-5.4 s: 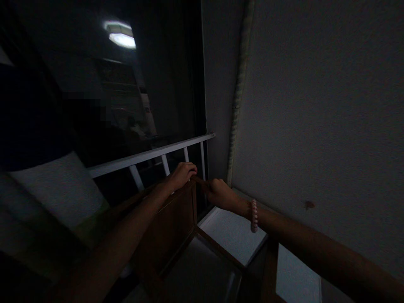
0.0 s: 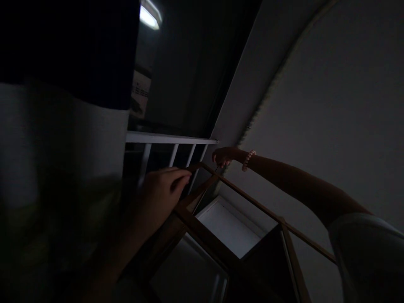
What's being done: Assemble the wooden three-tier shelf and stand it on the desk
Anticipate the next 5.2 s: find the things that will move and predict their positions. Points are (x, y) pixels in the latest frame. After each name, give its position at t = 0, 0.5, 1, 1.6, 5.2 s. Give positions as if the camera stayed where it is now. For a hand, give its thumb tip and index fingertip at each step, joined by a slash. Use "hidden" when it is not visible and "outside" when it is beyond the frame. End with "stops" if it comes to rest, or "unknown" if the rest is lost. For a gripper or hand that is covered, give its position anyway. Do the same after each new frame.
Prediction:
wooden shelf frame with white trays: (234, 257) (238, 254) (239, 254) (242, 254) (245, 258)
left hand: (183, 183)/(187, 179) (218, 171)/(216, 169) stops

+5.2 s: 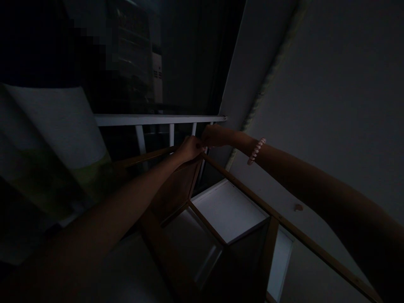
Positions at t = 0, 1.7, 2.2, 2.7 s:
right hand: (205, 144)/(204, 146) (203, 140)/(203, 138) (203, 141)/(204, 138) (207, 140)/(205, 141)

